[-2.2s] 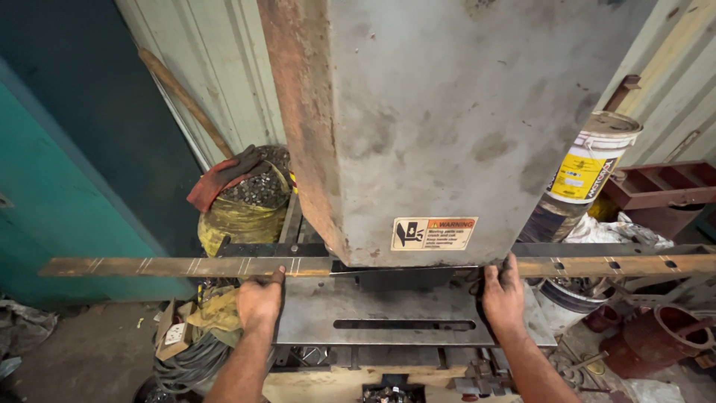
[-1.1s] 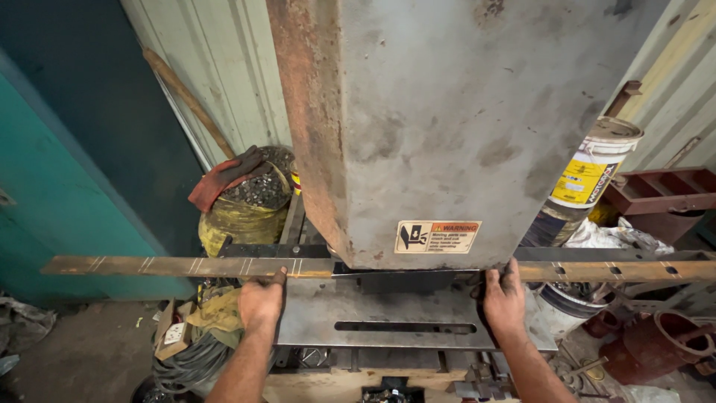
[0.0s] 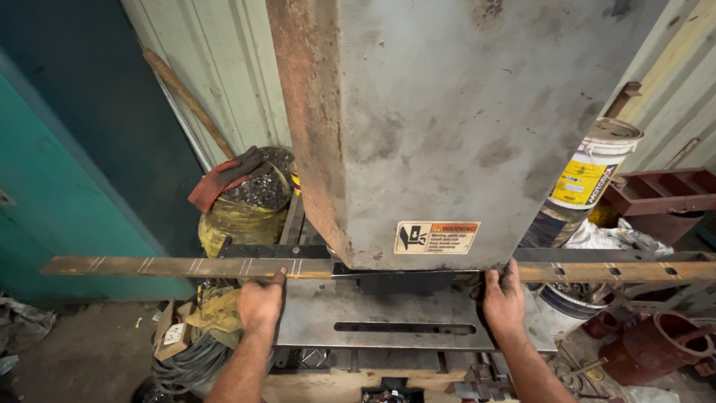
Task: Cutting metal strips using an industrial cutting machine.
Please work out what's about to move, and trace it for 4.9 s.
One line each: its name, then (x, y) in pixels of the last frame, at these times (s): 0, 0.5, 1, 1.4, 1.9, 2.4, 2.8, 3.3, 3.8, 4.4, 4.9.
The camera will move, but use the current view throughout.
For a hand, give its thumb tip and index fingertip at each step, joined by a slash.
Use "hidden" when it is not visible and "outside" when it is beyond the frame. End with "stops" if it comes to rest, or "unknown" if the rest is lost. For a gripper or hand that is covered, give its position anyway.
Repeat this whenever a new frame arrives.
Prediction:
long rusty metal strip with chalk marks: (318, 268) (318, 268) (318, 269) (317, 269) (318, 269) (397, 275) (398, 275) (432, 278) (442, 281) stops
black hinged machine guard with handle: (407, 282) (407, 283) (407, 282) (407, 282) (407, 282) (410, 298) (406, 317) stops
left hand: (283, 270)/(272, 284) (284, 270)/(271, 282) (283, 270)/(271, 283) (283, 270)/(272, 282) (284, 271)/(270, 284) (284, 269)/(270, 281) (277, 269)/(267, 281) (301, 275)/(275, 297) (303, 277)/(277, 292) (293, 277)/(275, 288) (296, 276)/(275, 290)
right hand: (491, 270)/(504, 252) (491, 271)/(503, 255) (491, 271)/(505, 253) (491, 269)/(502, 253) (495, 270)/(509, 252) (505, 306)/(509, 298) (531, 300)/(551, 299) (566, 281)/(570, 283) (543, 274)/(549, 275) (543, 273)/(553, 274) (537, 277)/(554, 286)

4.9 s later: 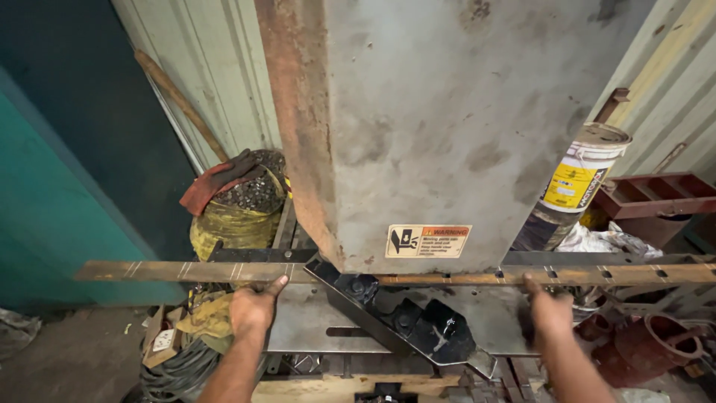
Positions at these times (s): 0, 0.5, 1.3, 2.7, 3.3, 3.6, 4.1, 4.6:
long rusty metal strip with chalk marks: (431, 279) (430, 278) (453, 279) (436, 278) (472, 281) stops
black hinged machine guard with handle: (396, 319) (396, 306) (396, 286) (398, 311) stops
left hand: (286, 281)/(265, 294) (284, 280)/(265, 292) (283, 279)/(263, 291) (257, 272)/(244, 294) (297, 283)/(265, 291) (300, 282)/(264, 294) (300, 283)/(267, 297) (301, 283)/(268, 305)

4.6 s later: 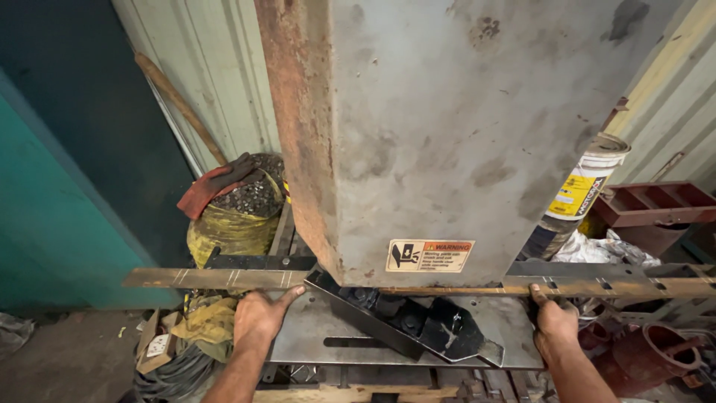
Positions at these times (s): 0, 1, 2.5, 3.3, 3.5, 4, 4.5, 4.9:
long rusty metal strip with chalk marks: (479, 290) (480, 285) (523, 283) (483, 284) (496, 285) (515, 286) stops
black hinged machine guard with handle: (401, 321) (400, 313) (398, 291) (398, 318) stops
left hand: (303, 289)/(269, 311) (305, 288)/(268, 305) (305, 286)/(264, 304) (286, 280)/(256, 302) (285, 279)/(253, 297) (310, 289)/(267, 304) stops
right hand: (535, 285)/(539, 282) (490, 353)/(492, 332) (482, 278)/(497, 259) (520, 287)/(525, 301) (533, 286)/(539, 285) (534, 285)/(538, 282) stops

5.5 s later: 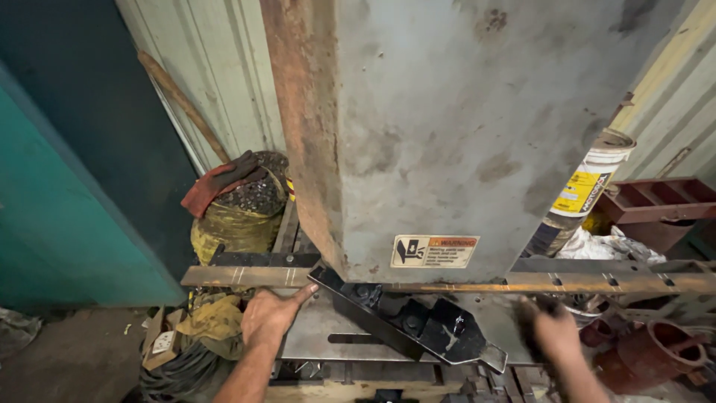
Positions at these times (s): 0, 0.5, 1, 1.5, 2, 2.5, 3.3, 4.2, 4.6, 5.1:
long rusty metal strip with chalk marks: (530, 282) (532, 285) (535, 284) (535, 279) (536, 283) (543, 286) (537, 283) (565, 283) stops
black hinged machine guard with handle: (405, 319) (406, 316) (401, 295) (401, 290) (400, 293) (407, 299) (399, 323) stops
left hand: (317, 288)/(275, 309) (317, 289)/(271, 302) (317, 288)/(273, 301) (317, 287)/(276, 304) (317, 286)/(275, 301) (318, 288)/(253, 294) (295, 280)/(245, 281) (305, 289)/(226, 284) stops
right hand: (525, 299)/(528, 302) (487, 343)/(488, 334) (489, 279)/(489, 272) (490, 275)/(496, 260) (489, 277)/(502, 257) (509, 282)/(511, 279) (526, 287)/(530, 290) (540, 285)/(541, 281) stops

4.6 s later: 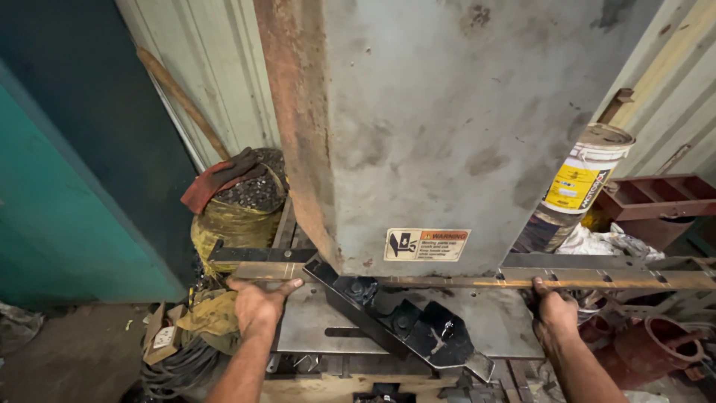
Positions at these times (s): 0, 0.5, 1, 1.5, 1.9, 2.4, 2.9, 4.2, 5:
black hinged machine guard with handle: (397, 319) (397, 319) (397, 319) (397, 319) (401, 305) (401, 280) (398, 281) (391, 323) (391, 323)
left hand: (300, 284)/(225, 284) (299, 283)/(226, 282) (299, 281)/(216, 285) (300, 282)/(219, 282) (300, 284)/(219, 282) (301, 282)/(220, 281) (301, 280)/(223, 277) (298, 278)/(229, 269) (312, 283)/(278, 268)
right hand: (538, 278)/(537, 276) (539, 278)/(539, 274) (533, 279)/(535, 275) (500, 341)/(499, 326) (493, 325)/(493, 323) (490, 270)/(496, 260) (484, 268)/(497, 252) (525, 272)/(544, 289) (534, 276)/(544, 269)

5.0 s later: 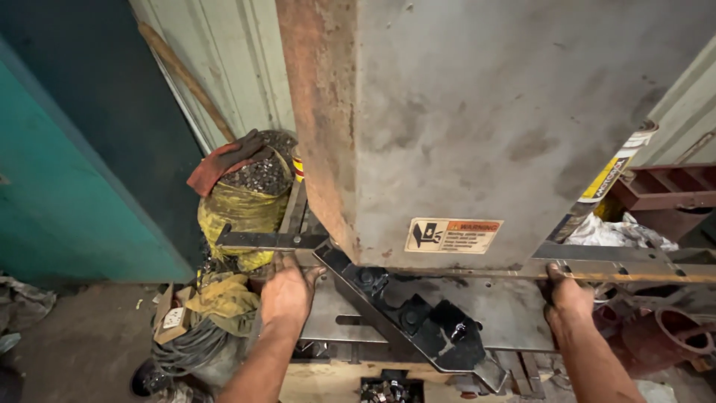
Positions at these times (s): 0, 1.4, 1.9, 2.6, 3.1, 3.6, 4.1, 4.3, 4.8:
long rusty metal strip with chalk marks: (599, 270) (597, 271) (599, 266) (602, 268) (606, 270) (606, 270) (605, 271) (606, 268) (626, 271)
black hinged machine guard with handle: (405, 315) (405, 315) (405, 315) (413, 278) (413, 278) (412, 279) (415, 278) (417, 300) (414, 316)
left hand: (323, 270)/(287, 254) (324, 269)/(291, 258) (328, 270)/(277, 256) (327, 273)/(288, 261) (329, 274)/(290, 262) (329, 272)/(289, 261) (329, 272)/(288, 260) (329, 271)/(292, 261) (324, 271)/(315, 261)
right hand: (551, 265)/(562, 259) (555, 267)/(563, 261) (541, 296)/(535, 296) (511, 269)/(509, 256) (505, 264)/(515, 245) (505, 262)/(516, 242) (512, 269)/(514, 254) (532, 325)/(529, 308) (572, 270)/(573, 267)

